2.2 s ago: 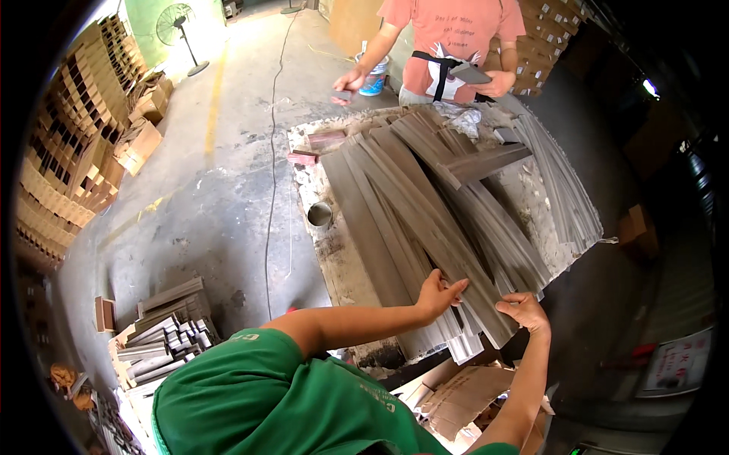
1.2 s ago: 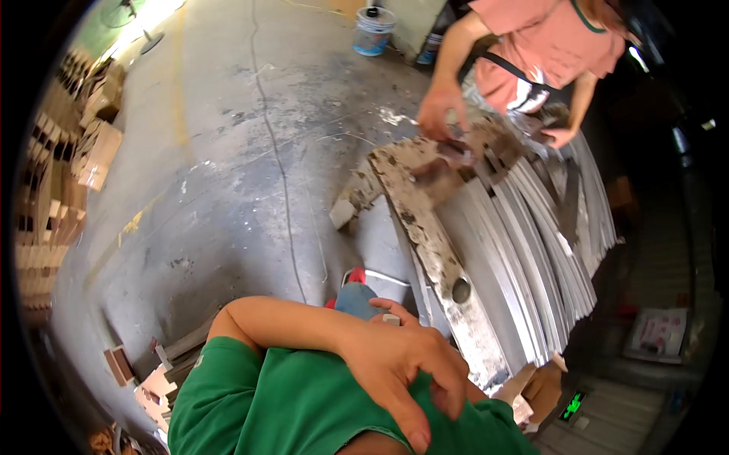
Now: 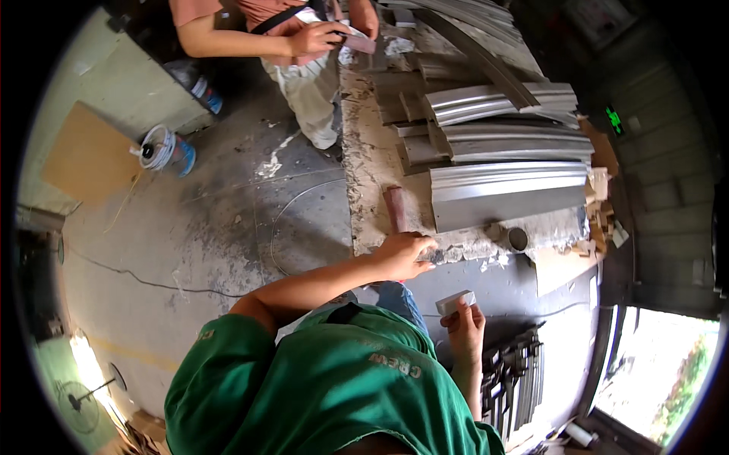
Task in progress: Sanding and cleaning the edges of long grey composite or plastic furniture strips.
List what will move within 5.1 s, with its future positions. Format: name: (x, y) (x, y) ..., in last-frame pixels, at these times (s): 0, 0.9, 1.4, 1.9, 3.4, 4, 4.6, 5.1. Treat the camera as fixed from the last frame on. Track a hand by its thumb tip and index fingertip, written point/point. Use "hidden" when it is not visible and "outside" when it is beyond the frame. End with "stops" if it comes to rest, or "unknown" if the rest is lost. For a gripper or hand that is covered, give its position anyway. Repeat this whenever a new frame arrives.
small grey-white sanding block: (456, 303) (503, 299) (517, 276) (516, 236) (527, 239) stops
left hand: (429, 270)/(432, 251) (499, 253)/(516, 209) (497, 250)/(515, 213) (459, 238)/(458, 200) (412, 209)/(413, 184) (480, 253)/(502, 213) (494, 251)/(516, 214) (496, 247)/(516, 219)
right hand: (463, 300)/(456, 303) (508, 297)/(501, 298) (520, 277)/(519, 275) (512, 242)/(524, 233) (522, 241)/(533, 234) (528, 242)/(532, 241) (520, 243)/(532, 236) (525, 239)/(534, 230)

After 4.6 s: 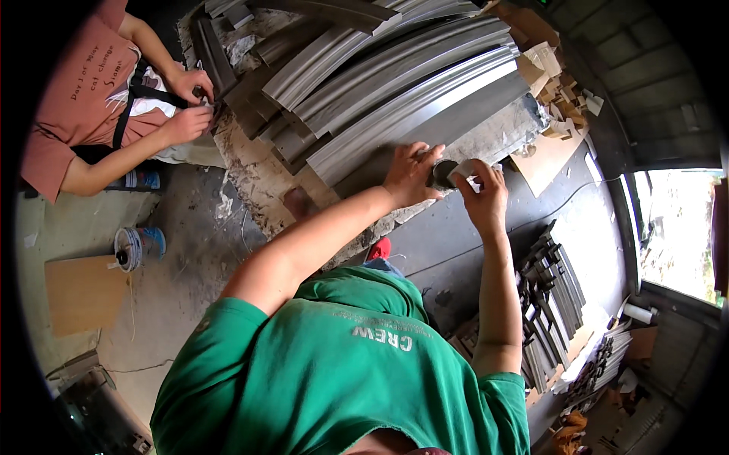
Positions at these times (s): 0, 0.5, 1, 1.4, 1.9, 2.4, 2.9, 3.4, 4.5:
small grey-white sanding block: (464, 171) (466, 165) (480, 168) (491, 171) (494, 201) (493, 216) (483, 192) (473, 183) (497, 201)
short dark grey moulded strip: (336, 10) (336, 10) (336, 10) (336, 10) (336, 10) (339, 8) (340, 12) (356, 8) (356, 8)
left hand: (440, 195)/(443, 145) (441, 189)/(447, 150) (439, 188)/(446, 160) (440, 194)/(445, 149) (304, 41)/(312, 17) (319, 8)/outside (319, 18)/(355, 3) (420, 178)/(449, 129) (390, 93)/(399, 76)
right hand: (460, 177)/(471, 163) (463, 170)/(470, 155) (474, 177)/(483, 161) (490, 177)/(502, 165) (508, 206)/(498, 202) (498, 218)/(480, 205) (485, 199)/(499, 192) (472, 192)/(487, 179) (506, 205)/(485, 194)

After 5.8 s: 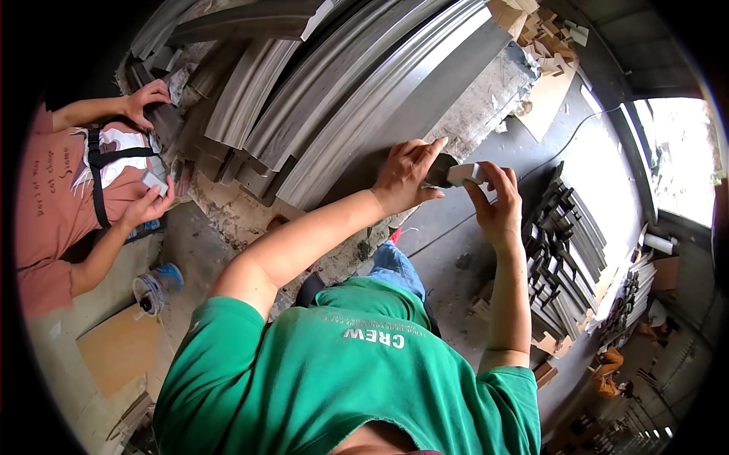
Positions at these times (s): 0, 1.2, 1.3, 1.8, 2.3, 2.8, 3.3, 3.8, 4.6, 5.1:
small grey-white sanding block: (465, 174) (499, 201) (507, 210) (507, 226) (505, 223) (500, 190) (465, 211) (414, 246) (411, 285) (397, 275)
short dark grey moulded strip: (251, 20) (251, 20) (251, 20) (241, 22) (232, 31) (59, 373) (199, 373) (285, 315) (298, 336) (299, 331)
left hand: (439, 195)/(445, 137) (408, 175)/(413, 145) (352, 109)/(352, 89) (228, 37)/(253, 1) (229, 45)/(250, 7) (149, 205)/(103, 80) (243, 363)/(230, 264) (314, 322)/(267, 273) (317, 345)/(277, 293) (319, 345)/(280, 291)
right hand: (469, 185)/(482, 163) (504, 207)/(490, 197) (514, 216)/(503, 206) (514, 230)/(499, 225) (517, 228)/(505, 225) (524, 192)/(506, 178) (490, 201)/(458, 192) (440, 248)/(422, 225) (407, 298)/(431, 267) (392, 292)/(411, 253)

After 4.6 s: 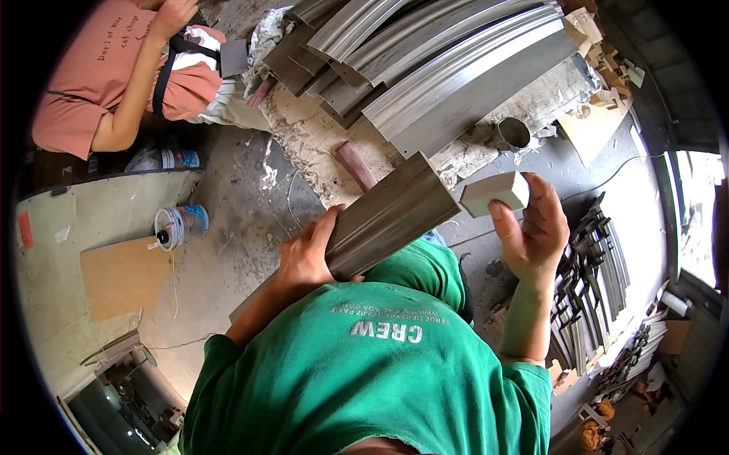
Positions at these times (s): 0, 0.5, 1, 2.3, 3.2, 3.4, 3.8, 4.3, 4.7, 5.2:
small grey-white sanding block: (494, 193) (483, 180) (479, 167) (474, 137) (473, 158) (475, 153) (463, 166) (473, 175) (467, 184) (481, 158)
short dark grey moulded strip: (355, 239) (358, 232) (355, 228) (357, 231) (366, 230) (368, 229) (369, 228) (366, 215) (364, 216) (356, 213)
left hand: (359, 275)/(337, 202) (361, 275)/(340, 201) (362, 271)/(344, 198) (365, 267)/(353, 202) (362, 273)/(340, 205) stops
right hand: (488, 207)/(515, 179) (476, 196)/(499, 162) (477, 183)/(497, 149) (475, 152)/(481, 115) (483, 165)/(469, 136) (486, 159)/(467, 135) (475, 169)/(455, 146) (478, 195)/(477, 150) (473, 213)/(472, 165) (491, 178)/(488, 135)

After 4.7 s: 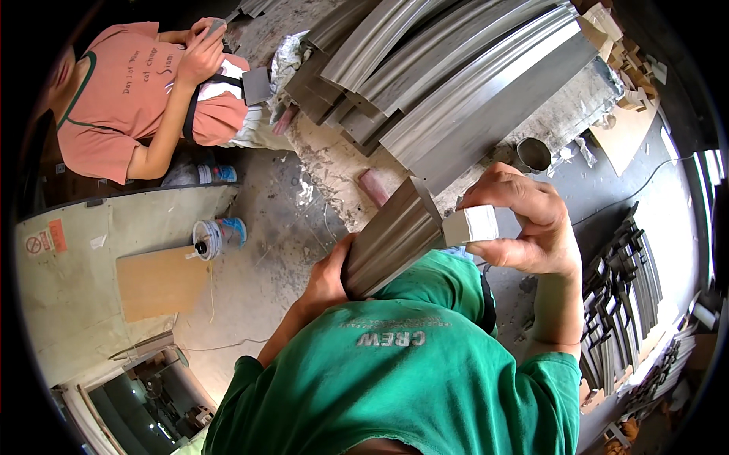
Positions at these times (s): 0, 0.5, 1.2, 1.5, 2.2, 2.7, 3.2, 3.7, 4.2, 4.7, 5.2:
small grey-white sanding block: (469, 225) (485, 198) (494, 153) (455, 169) (448, 165) (432, 154) (383, 137) (369, 190) (372, 197) (371, 202) (361, 207)
short dark grey moulded strip: (374, 253) (369, 249) (364, 245) (257, 211) (247, 199) (276, 225) (308, 251) (323, 254) (336, 257) stops
right hand: (474, 254)/(475, 206) (494, 219)/(493, 172) (510, 142)/(495, 141) (469, 153)/(450, 157) (462, 148)/(449, 157) (451, 138)/(429, 133) (401, 108)/(373, 111) (376, 216)/(393, 169) (377, 222)/(391, 169) (377, 220)/(388, 177) (375, 227)/(379, 180)

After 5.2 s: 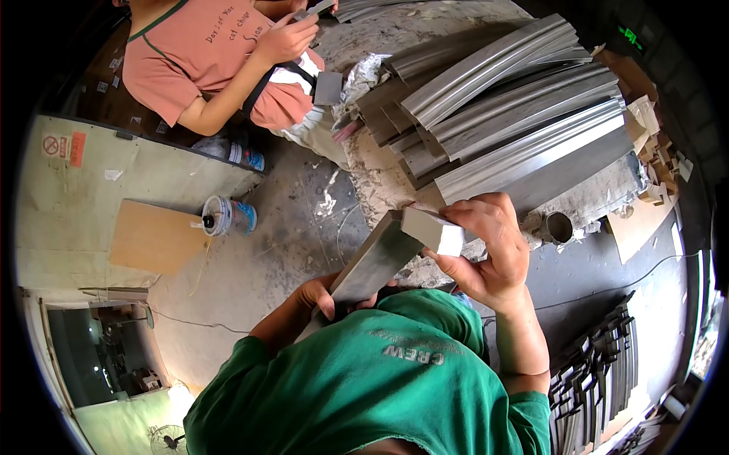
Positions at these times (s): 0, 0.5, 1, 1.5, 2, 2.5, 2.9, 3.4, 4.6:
small grey-white sanding block: (432, 231) (449, 229) (465, 224) (457, 222) (456, 223) (460, 221) (502, 224) (454, 219) (439, 215)
short dark grey moulded strip: (364, 268) (364, 263) (362, 262) (365, 262) (365, 262) (362, 261) (345, 246) (343, 259) (347, 276)
left hand: (334, 315)/(388, 283) (331, 313)/(385, 282) (327, 313)/(387, 277) (330, 313)/(387, 280) (330, 315)/(385, 279) (325, 315)/(385, 279) (311, 290)/(377, 259) (301, 309)/(373, 280) (308, 321)/(374, 281)
right hand: (434, 251)/(456, 214) (447, 248)/(471, 217) (462, 240)/(484, 215) (453, 242)/(476, 212) (454, 242)/(479, 211) (456, 239)/(482, 211) (518, 229)/(513, 220) (469, 225)/(468, 209) (452, 220)/(453, 189)

